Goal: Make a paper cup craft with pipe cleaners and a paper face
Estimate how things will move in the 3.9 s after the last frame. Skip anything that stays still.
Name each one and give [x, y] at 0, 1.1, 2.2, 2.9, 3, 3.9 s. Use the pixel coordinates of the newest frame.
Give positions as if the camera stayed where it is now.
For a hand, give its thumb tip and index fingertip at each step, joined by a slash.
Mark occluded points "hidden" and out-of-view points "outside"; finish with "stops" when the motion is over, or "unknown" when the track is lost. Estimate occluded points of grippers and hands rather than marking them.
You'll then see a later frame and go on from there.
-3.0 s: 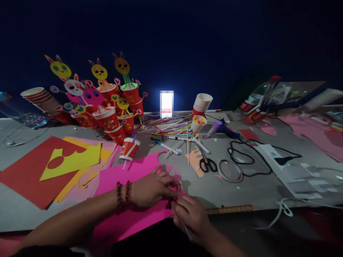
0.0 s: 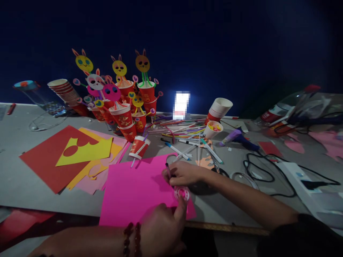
pen with black tip: [168, 171] [190, 172] [204, 192] [215, 200] [230, 204] [230, 183]
small clear tape roll: [182, 193] [181, 193] [167, 167] hidden hidden [216, 174]
left hand: [177, 248]/[184, 196] [178, 252]/[184, 196] [171, 169]/[169, 166] [189, 150]/[192, 151] [195, 155]/[198, 156] [205, 189]/[207, 191]
right hand: [171, 182]/[173, 185] [184, 179]/[184, 182] [194, 179]/[185, 176] [199, 185]/[192, 180] [209, 182]/[203, 177] [214, 175]/[217, 167]

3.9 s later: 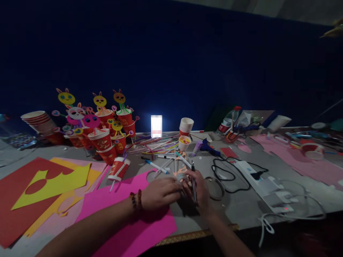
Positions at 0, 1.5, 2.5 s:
pen with black tip: [194, 183] [206, 166] [191, 165]
small clear tape roll: [182, 178] [200, 167] [199, 166]
left hand: [178, 195]/[180, 198] [150, 189]/[156, 187] outside/[158, 212]
right hand: [185, 181]/[185, 173] [205, 164]/[202, 158] [178, 192]/[173, 190]

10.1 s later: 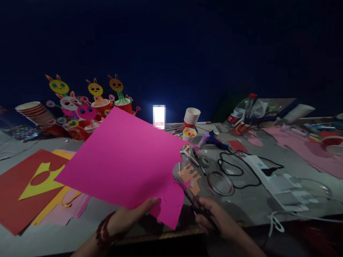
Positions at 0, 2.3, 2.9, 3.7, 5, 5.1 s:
magenta paper sheet: [131, 163] hidden [162, 165] [165, 164] [165, 172] [165, 172]
black scissors: [194, 202] [198, 209] [194, 211] [192, 212] [184, 214] [183, 213]
right hand: [196, 218]/[201, 215] [192, 225]/[208, 219] [195, 229]/[205, 221] [193, 230]/[206, 222] [183, 230]/[191, 228] [183, 227]/[191, 225]

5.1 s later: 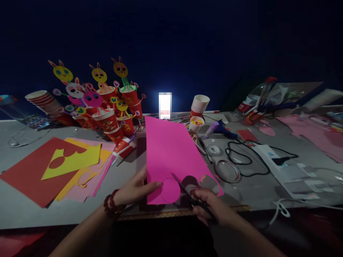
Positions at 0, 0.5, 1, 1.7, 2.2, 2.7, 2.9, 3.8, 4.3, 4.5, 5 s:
magenta paper sheet: [173, 158] [174, 160] [175, 159] [175, 159] [175, 159] [175, 161] [175, 160] [177, 155] stops
black scissors: [191, 196] [190, 195] [190, 194] [189, 194] [190, 194] [189, 195] [189, 193] [189, 194] [180, 188] stops
left hand: [161, 183]/[164, 165] [159, 181]/[163, 162] [159, 180]/[164, 160] [160, 180]/[165, 159] [161, 181]/[165, 159] [159, 181]/[165, 157] [160, 180]/[165, 156] [159, 169]/[161, 154] stops
right hand: [191, 208]/[198, 207] [186, 206]/[201, 203] [189, 207]/[200, 201] [188, 207]/[201, 200] [191, 206]/[201, 200] [189, 207]/[202, 200] [188, 204]/[201, 199] [189, 203]/[196, 210] [177, 198]/[179, 201] [177, 197]/[179, 201] [178, 194]/[179, 201]

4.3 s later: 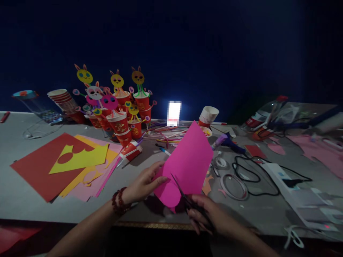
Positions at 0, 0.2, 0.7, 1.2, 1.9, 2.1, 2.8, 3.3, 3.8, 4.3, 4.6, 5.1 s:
magenta paper sheet: [186, 164] [186, 164] [187, 163] [191, 160] [191, 161] [191, 162] [194, 166] [195, 165] [196, 164] [195, 166] stops
black scissors: [186, 199] [185, 200] [185, 198] [186, 198] [186, 197] [186, 197] [183, 195] [184, 193] [185, 191] [187, 191] [189, 193] [192, 193]
left hand: [169, 178]/[173, 164] [168, 178]/[171, 163] [168, 177]/[171, 163] [169, 176]/[173, 163] [167, 176]/[172, 161] [168, 176]/[169, 161] [166, 170]/[164, 155] [170, 178]/[169, 186] [171, 178]/[169, 186] [171, 178]/[169, 185] [170, 176]/[168, 183] [170, 175]/[168, 181]
right hand: [184, 209]/[183, 213] [184, 208]/[184, 213] [185, 206]/[184, 213] [183, 206]/[188, 209] [183, 207]/[191, 210] [183, 206]/[192, 210] [180, 204]/[190, 207] [178, 201]/[188, 203] [181, 202]/[190, 202] [185, 202]/[192, 204] [186, 203]/[193, 204] [190, 203]/[197, 203]

